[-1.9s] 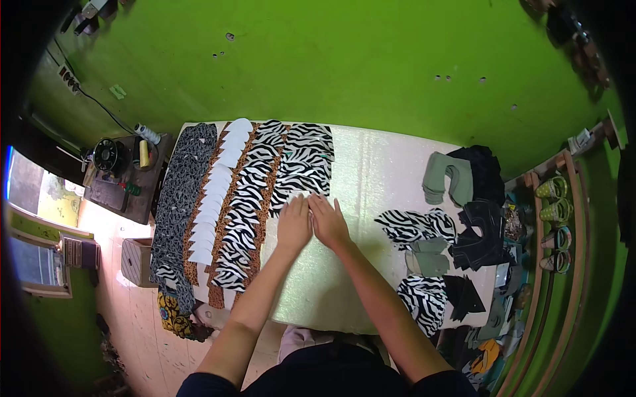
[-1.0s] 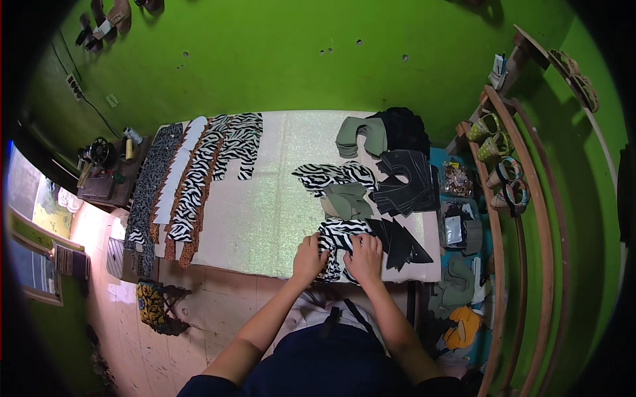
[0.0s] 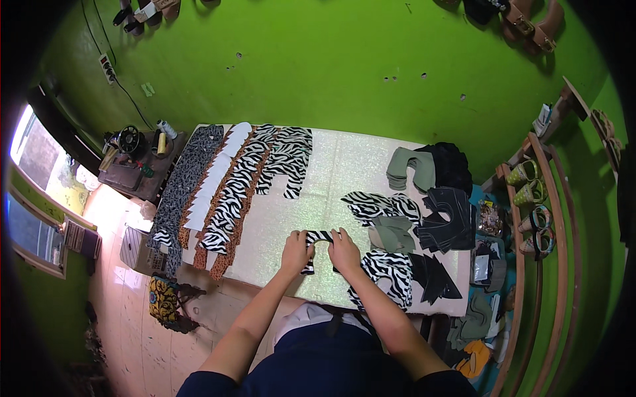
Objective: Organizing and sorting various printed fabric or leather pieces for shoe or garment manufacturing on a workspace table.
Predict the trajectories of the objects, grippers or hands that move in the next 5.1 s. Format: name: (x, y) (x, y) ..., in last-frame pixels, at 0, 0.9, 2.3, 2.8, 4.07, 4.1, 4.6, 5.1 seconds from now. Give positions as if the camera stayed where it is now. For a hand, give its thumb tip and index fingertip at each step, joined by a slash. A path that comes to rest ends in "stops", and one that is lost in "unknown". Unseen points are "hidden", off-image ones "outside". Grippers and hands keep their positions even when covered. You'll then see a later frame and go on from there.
U-shaped zebra-print piece: (318, 238) (336, 238) (337, 259) (311, 256) stops
zebra-print strip: (364, 200) (359, 202) (325, 239) stops
left hand: (312, 246)/(305, 231) (333, 220)/(330, 208) (313, 243)/(312, 237) (310, 249)/(312, 240) (313, 244)/(313, 233) (312, 243)/(313, 232) (310, 240)/(311, 234) (314, 242)/(315, 239)
right hand: (331, 244)/(335, 230) (361, 206)/(371, 199) (335, 244)/(342, 244) (337, 242)/(344, 235) (340, 268)/(336, 245) (339, 267)/(336, 244) (339, 265)/(336, 240) (340, 247)/(346, 237)

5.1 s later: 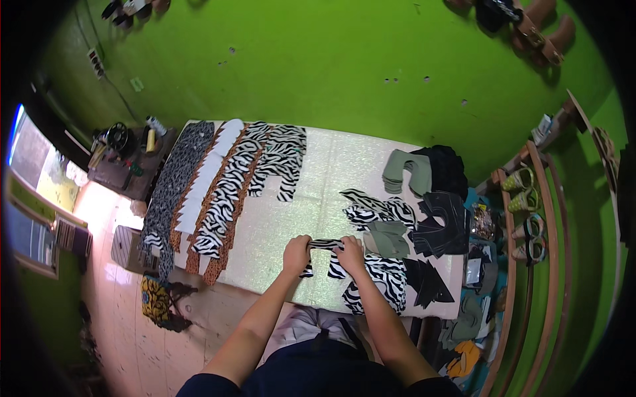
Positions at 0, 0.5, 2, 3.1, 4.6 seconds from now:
U-shaped zebra-print piece: (309, 266) (290, 226) (275, 184) stops
zebra-print strip: (324, 243) (291, 218) (276, 177) stops
U-shaped zebra-print piece: (383, 272) (383, 272) (383, 272) (378, 272) (331, 246)
left hand: (309, 246)/(309, 243) (276, 225)/(276, 219) (275, 209)/(274, 192) (369, 281)/(360, 261) (320, 239)/(317, 221)
right hand: (334, 250)/(341, 241) (307, 227)/(312, 223) (278, 209)/(288, 195) (387, 281)/(391, 269) (360, 203)/(369, 197)

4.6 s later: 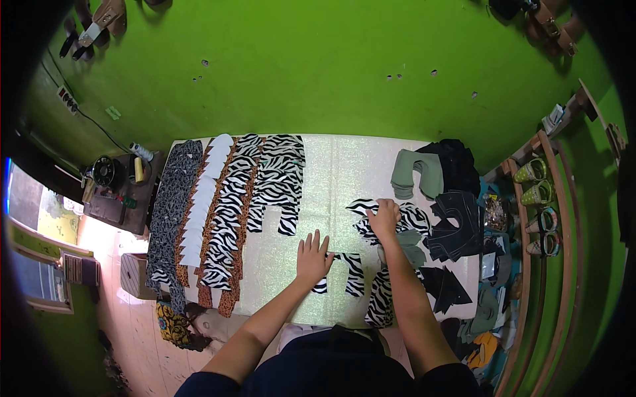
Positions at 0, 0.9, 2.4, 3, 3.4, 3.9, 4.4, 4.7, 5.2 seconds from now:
U-shaped zebra-print piece: (344, 261) (323, 277) (322, 275) (336, 265) (296, 246) (269, 218) stops
zebra-print strip: (368, 206) (337, 256) (340, 255) (340, 256) (296, 237) (269, 210) stops
U-shaped zebra-print piece: (383, 290) (383, 290) (383, 290) (383, 290) (383, 290) (383, 290) (383, 290) (383, 290) (396, 282)
left hand: (332, 254)/(326, 236) (324, 261)/(318, 259) (322, 262)/(321, 251) (322, 258)/(323, 250) (284, 244)/(277, 238) (259, 216)/(253, 207) (258, 223)/(260, 217) (284, 244)/(282, 231) (386, 297)/(382, 278)
right hand: (369, 210)/(378, 202) (349, 262)/(352, 251) (352, 264)/(362, 252) (354, 263)/(361, 255) (314, 243)/(320, 237) (287, 218)/(295, 208) (289, 218)/(293, 215) (297, 248)/(296, 233) (399, 293)/(403, 279)

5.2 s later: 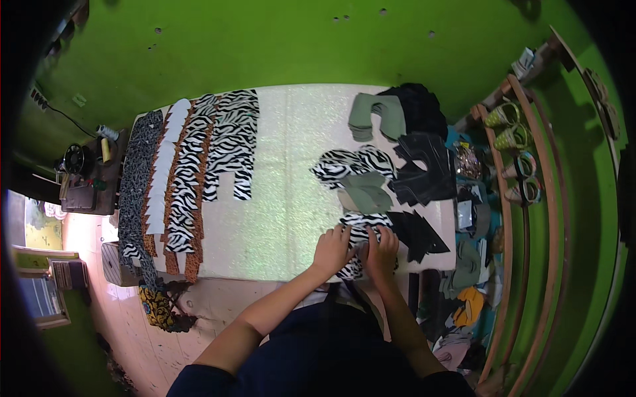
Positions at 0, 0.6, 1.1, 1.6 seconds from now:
U-shaped zebra-print piece: (362, 229) (352, 234) (293, 211) (302, 217)
left hand: (355, 248)/(348, 228) (344, 242)/(331, 223) (286, 219)/(275, 203) (292, 211)/(287, 196)
right hand: (369, 243)/(371, 228) (360, 242)/(361, 227) (300, 218)/(301, 204) (334, 181)/(332, 170)

